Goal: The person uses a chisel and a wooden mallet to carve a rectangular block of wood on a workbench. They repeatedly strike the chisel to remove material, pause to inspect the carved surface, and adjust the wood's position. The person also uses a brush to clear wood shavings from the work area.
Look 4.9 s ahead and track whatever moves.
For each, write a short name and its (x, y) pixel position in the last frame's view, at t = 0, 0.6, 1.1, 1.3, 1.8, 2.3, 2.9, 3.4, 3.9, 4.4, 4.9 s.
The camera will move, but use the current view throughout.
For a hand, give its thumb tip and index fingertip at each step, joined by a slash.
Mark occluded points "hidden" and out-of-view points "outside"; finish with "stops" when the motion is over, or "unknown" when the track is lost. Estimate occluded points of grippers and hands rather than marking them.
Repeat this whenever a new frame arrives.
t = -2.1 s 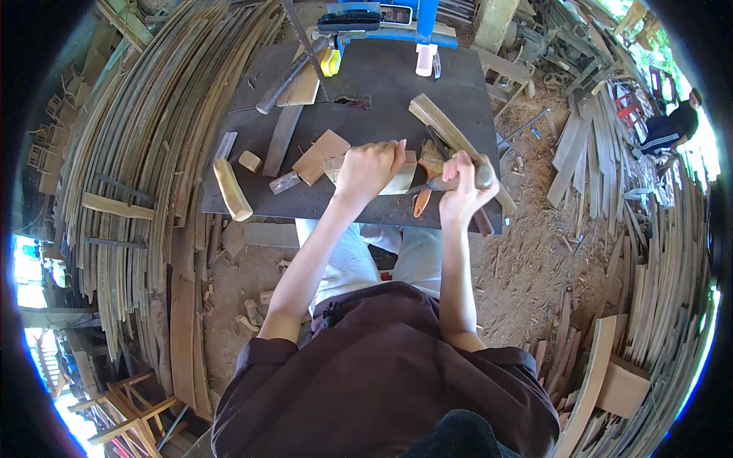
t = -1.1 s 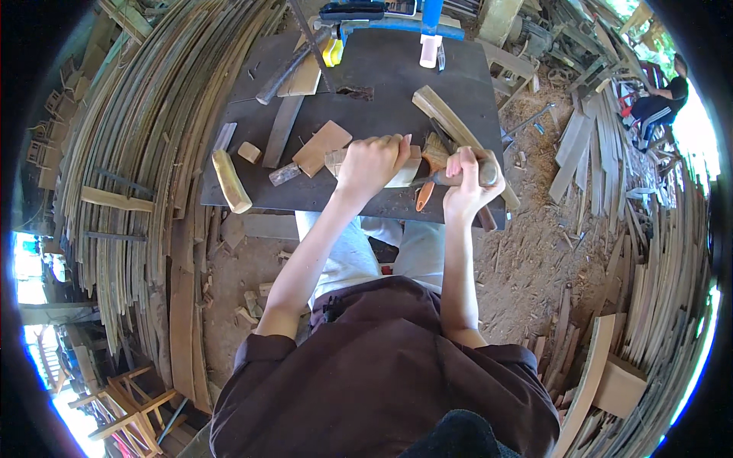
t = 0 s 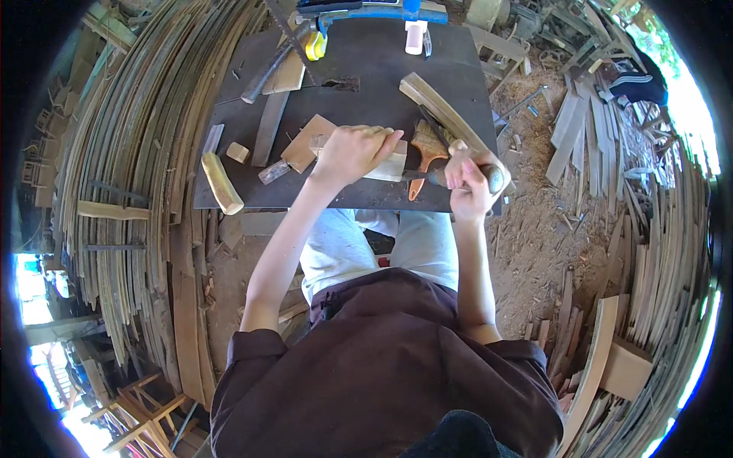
wood-handled chisel: (451, 179) (447, 180) (441, 177) (442, 183) (445, 173) (449, 171) (438, 164) (447, 170) (434, 169) (443, 168) (452, 173)
right hand: (467, 161)/(463, 169) (457, 162)/(456, 169) (444, 159)/(444, 166) (451, 165)/(448, 176) (463, 151)/(459, 167) (467, 148)/(463, 160) (444, 134)/(443, 143) (461, 146)/(459, 152) (442, 142)/(439, 151) (457, 144)/(455, 149) (465, 151)/(464, 163)

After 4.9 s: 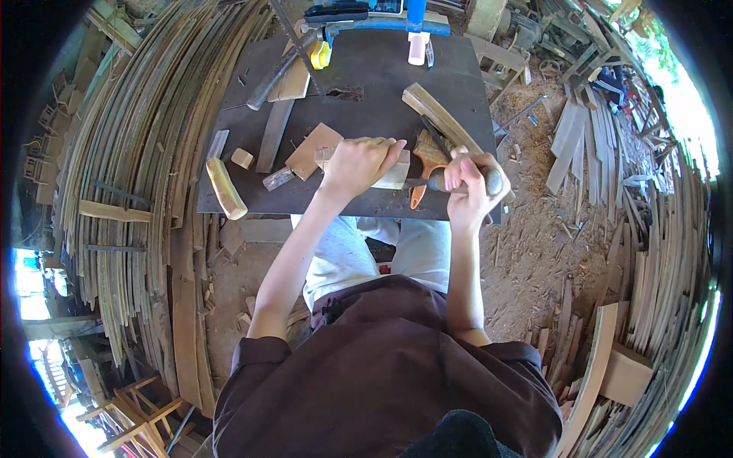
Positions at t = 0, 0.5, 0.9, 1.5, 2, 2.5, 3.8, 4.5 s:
wood-handled chisel: (452, 181) (448, 179) (465, 178) (506, 190) (506, 188) (495, 189) (428, 179) (435, 183)
pale angled wood block with nails: (366, 166) (367, 165) (365, 165) (375, 152) (343, 157) (342, 150) (371, 150) (375, 151)
left hand: (401, 146)/(388, 151) (401, 147)/(386, 152) (332, 144)/(334, 129) (343, 176)/(334, 163) (356, 138)/(350, 123) (367, 112)/(366, 98) (383, 125)/(378, 99) (382, 120)/(376, 99)
right hand: (466, 159)/(464, 171) (459, 158)/(457, 163) (489, 156)/(486, 166) (549, 179)/(540, 193) (543, 173)/(535, 191) (526, 170)/(519, 184) (430, 156)/(435, 171) (444, 152)/(443, 164)

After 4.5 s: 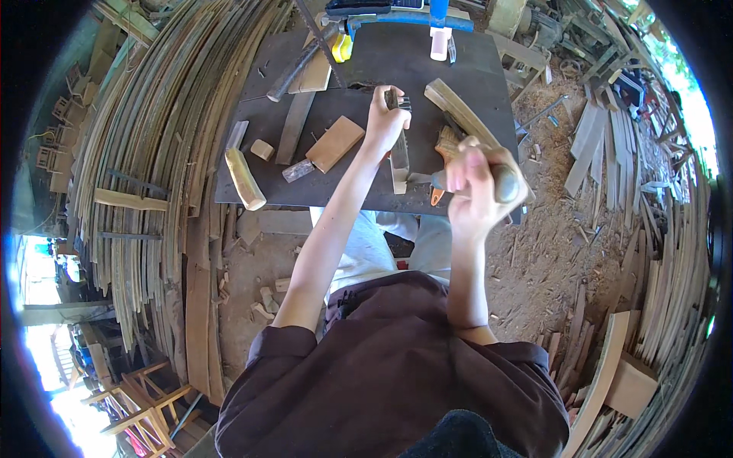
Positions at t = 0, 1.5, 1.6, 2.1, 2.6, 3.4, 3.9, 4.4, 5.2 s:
wood-handled chisel: (458, 181) (455, 182) (469, 191) (453, 178) (457, 181) (468, 183) (457, 180) (447, 175) (456, 182)
right hand: (468, 150)/(467, 162) (469, 153)/(467, 168) (499, 167)/(495, 186) (464, 145)/(461, 159) (476, 149)/(472, 161) (490, 157)/(487, 165) (468, 150)/(467, 165) (449, 144)/(451, 154) (471, 153)/(471, 162)

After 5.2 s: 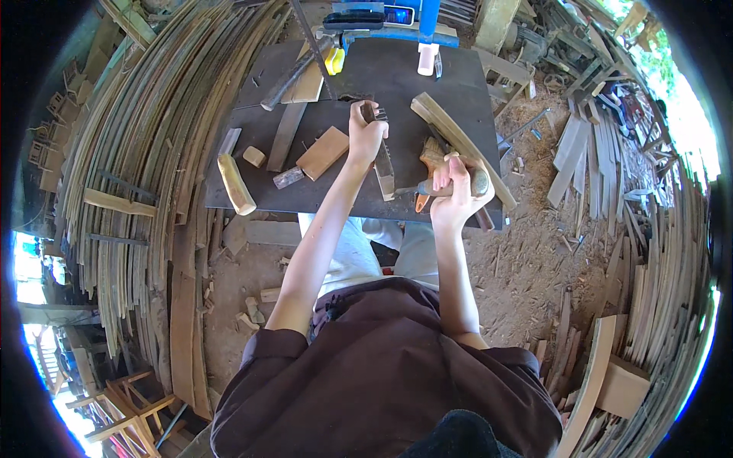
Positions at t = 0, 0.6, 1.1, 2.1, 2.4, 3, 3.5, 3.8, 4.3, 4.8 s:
right hand: (454, 159)/(454, 168) (445, 163)/(445, 171) (451, 165)/(450, 172) (424, 161)/(424, 172) (463, 158)/(462, 174) (438, 186)/(445, 193) (409, 184)/(416, 193) (426, 180)/(433, 190) (438, 170)/(439, 175) (454, 174)/(451, 181)

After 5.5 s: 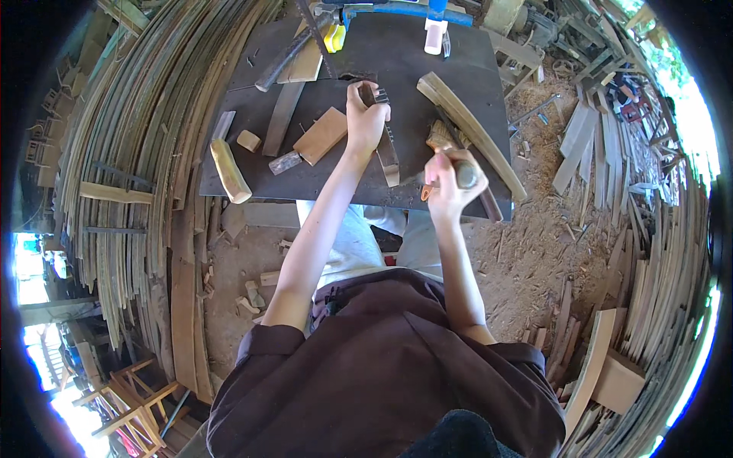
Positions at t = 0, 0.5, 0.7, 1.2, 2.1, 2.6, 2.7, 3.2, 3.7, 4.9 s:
wood-handled chisel: (438, 177) (451, 182) (439, 180) (452, 196) (454, 198) (439, 180) (442, 183) (440, 182) (442, 183) (453, 185)
right hand: (437, 153)/(438, 160) (457, 161)/(455, 169) (441, 158)/(440, 163) (468, 173)/(466, 179) (469, 186)/(471, 198) (440, 159)/(441, 164) (449, 162)/(449, 166) (445, 163)/(445, 168) (448, 166)/(449, 174) (460, 168)/(459, 169)

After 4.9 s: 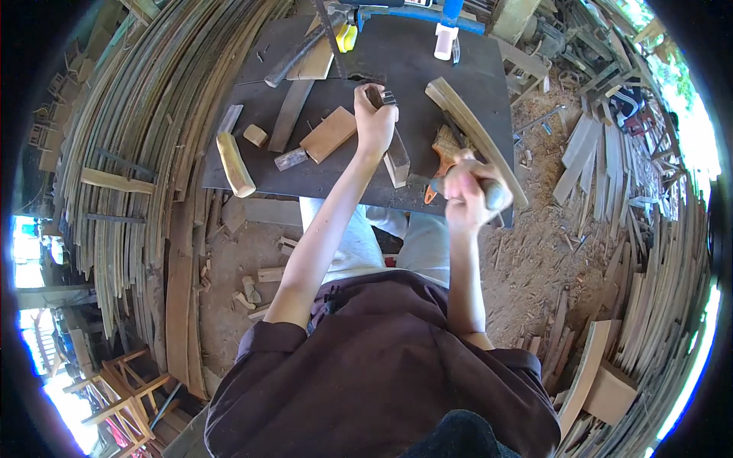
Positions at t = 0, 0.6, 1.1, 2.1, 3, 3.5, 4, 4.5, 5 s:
wood-handled chisel: (458, 189) (456, 186) (445, 183) (501, 196) (493, 166) (477, 174) (483, 177) (471, 174) (456, 171)
pale angled wood block with nails: (392, 140) (392, 139) (390, 140) (386, 143) (388, 152) (389, 160) stops
left hand: (393, 113)/(381, 90) (393, 112)/(381, 89) (392, 112)/(380, 89) (399, 113)/(354, 107) (411, 130)/(376, 146) (404, 138)/(381, 151) (398, 135)/(378, 153) (397, 133)/(379, 152) (394, 129)/(377, 149)
right hand: (466, 172)/(465, 173) (466, 170)/(463, 176) (452, 164)/(450, 168) (526, 184)/(520, 197) (516, 139)/(510, 151) (487, 148)/(483, 156) (501, 154)/(495, 160) (480, 150)/(481, 156) (458, 143)/(458, 152)

